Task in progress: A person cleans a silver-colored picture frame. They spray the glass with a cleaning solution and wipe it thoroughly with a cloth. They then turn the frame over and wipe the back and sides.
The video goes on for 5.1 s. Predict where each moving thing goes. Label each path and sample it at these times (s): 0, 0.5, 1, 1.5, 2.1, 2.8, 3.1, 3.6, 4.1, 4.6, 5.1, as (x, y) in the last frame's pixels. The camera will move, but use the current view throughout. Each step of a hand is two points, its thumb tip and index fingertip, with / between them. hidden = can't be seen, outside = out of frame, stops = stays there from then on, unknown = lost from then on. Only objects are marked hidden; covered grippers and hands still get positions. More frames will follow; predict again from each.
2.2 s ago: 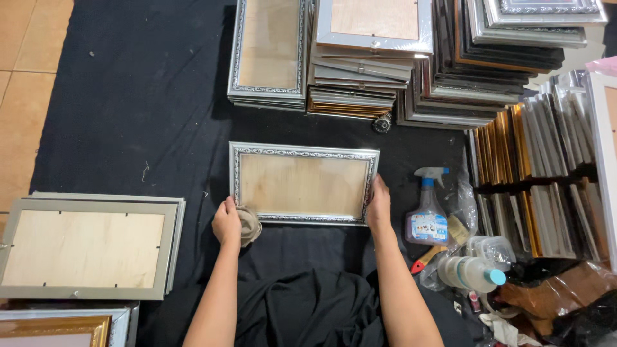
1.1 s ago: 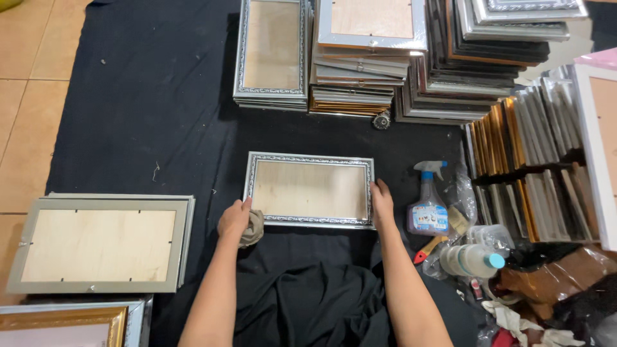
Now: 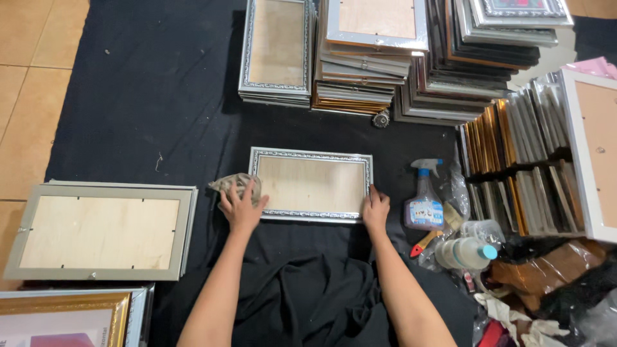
gray-brown cleaning cloth: (236, 187) (250, 151) (238, 199) (279, 214) (285, 216) (363, 205) (297, 202) (378, 189) (347, 157) (255, 173) (322, 176)
left hand: (265, 195)/(250, 181) (262, 158)/(257, 152) (244, 210)/(246, 202) (299, 228)/(287, 211) (259, 202)/(253, 189) (279, 214)/(253, 188) (285, 225)/(252, 188) (283, 212)/(252, 187) (285, 217)/(253, 187) stops
right hand: (367, 196)/(371, 185) (370, 199)/(371, 187) (369, 198)/(370, 187) (367, 199)/(370, 186) (295, 227)/(287, 217) (373, 216)/(362, 206) (299, 214)/(288, 204) (383, 201)/(383, 185) (338, 167)/(344, 154) (249, 191)/(242, 178) (316, 187)/(316, 176)

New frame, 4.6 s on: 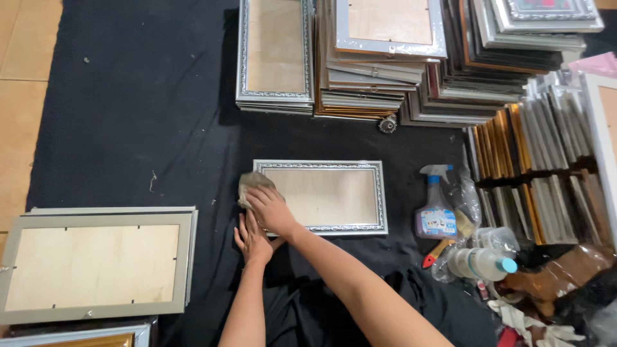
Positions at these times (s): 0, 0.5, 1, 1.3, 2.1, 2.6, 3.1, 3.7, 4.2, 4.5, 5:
gray-brown cleaning cloth: (255, 189) (326, 188) (370, 214) (274, 204) (269, 163) (355, 183) (313, 224) (371, 175) (373, 205) (383, 235) (380, 218)
right hand: (250, 209)/(242, 195) (320, 199)/(319, 188) (360, 218)/(363, 207) (274, 220)/(266, 203) (258, 182)/(255, 163) (368, 192)/(357, 178) (319, 240)/(308, 228) (364, 181)/(373, 163) (369, 218)/(374, 196) (375, 232)/(374, 219) (389, 212)/(393, 204)

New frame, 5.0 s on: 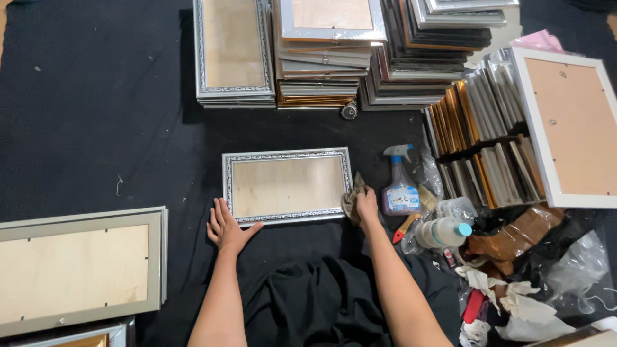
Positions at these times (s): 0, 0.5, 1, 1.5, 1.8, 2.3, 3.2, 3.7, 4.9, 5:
silver picture frame: (288, 186) (290, 188) (286, 180) (290, 166) (290, 169) (292, 167) (295, 187) (289, 185) (294, 188) (294, 188)
gray-brown cleaning cloth: (353, 200) (353, 200) (351, 197) (355, 183) (356, 184) (357, 183) (360, 187) (358, 172) (256, 166) (230, 168)
left hand: (263, 224)/(222, 199) (230, 196)/(227, 200) (211, 180)/(214, 181) (210, 172)/(211, 173) (212, 178)/(215, 176) (212, 164)/(208, 157) (211, 191)/(217, 189) (216, 200)/(213, 193) (265, 233)/(226, 192) (260, 234)/(227, 193)
right hand: (360, 192)/(364, 185) (354, 187)/(356, 184) (355, 180)/(357, 175) (362, 170)/(366, 160) (363, 172)/(366, 161) (364, 172)/(367, 163) (359, 171)/(354, 178) (351, 176)/(354, 171) (247, 178)/(245, 165) (222, 185)/(215, 165)

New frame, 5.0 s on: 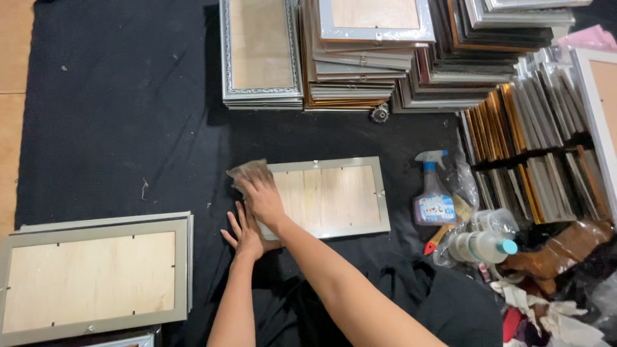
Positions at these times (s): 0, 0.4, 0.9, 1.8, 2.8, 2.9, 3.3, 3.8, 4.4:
gray-brown cleaning cloth: (251, 176) (353, 165) (289, 165) (306, 183) (371, 167) (339, 172) (257, 166) (376, 185) (264, 183)
right hand: (242, 194)/(236, 174) (351, 166)/(351, 156) (285, 181)/(280, 159) (299, 198)/(293, 186) (354, 180)/(369, 163) (325, 188)/(333, 170) (248, 189)/(249, 162) (361, 198)/(369, 181) (257, 209)/(250, 184)

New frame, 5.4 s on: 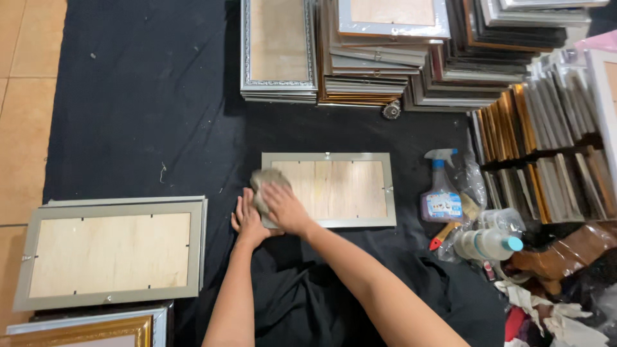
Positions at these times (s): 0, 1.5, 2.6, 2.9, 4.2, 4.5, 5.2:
gray-brown cleaning cloth: (269, 187) (361, 203) (368, 183) (376, 166) (282, 168) (339, 176) (273, 178)
left hand: (284, 231)/(251, 190) (284, 218)/(279, 192) (316, 222)/(289, 192) (313, 224)/(288, 193) (311, 227)/(285, 194) (313, 228)/(267, 193) (278, 235)/(255, 194)
right hand: (266, 213)/(260, 194) (345, 212)/(355, 194) (356, 192)/(364, 175) (366, 166)/(376, 154) (268, 182)/(267, 169) (334, 189)/(336, 178) (262, 198)/(258, 179)

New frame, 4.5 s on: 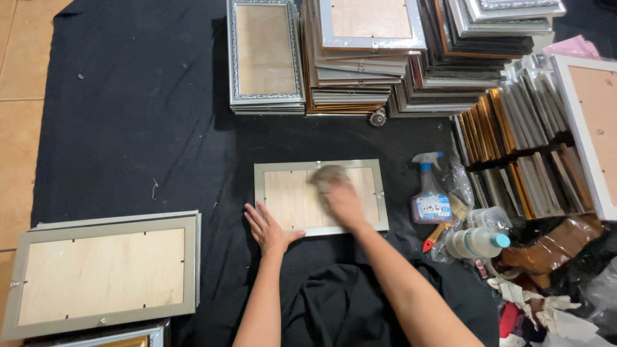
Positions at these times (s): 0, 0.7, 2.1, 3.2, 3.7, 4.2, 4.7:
gray-brown cleaning cloth: (329, 181) (264, 187) (377, 204) (261, 172) (364, 177) (316, 193) (288, 194)
left hand: (306, 234)/(259, 201) (273, 242)/(247, 203) (314, 227)/(269, 204) (303, 237)/(271, 205) (309, 234)/(269, 204) (307, 241)/(257, 214) (237, 210)/(241, 206)
right hand: (325, 194)/(327, 183) (255, 207)/(250, 188) (363, 214)/(377, 199) (254, 192)/(247, 172) (348, 184)/(355, 170) (312, 209)/(306, 198) (278, 211)/(277, 192)

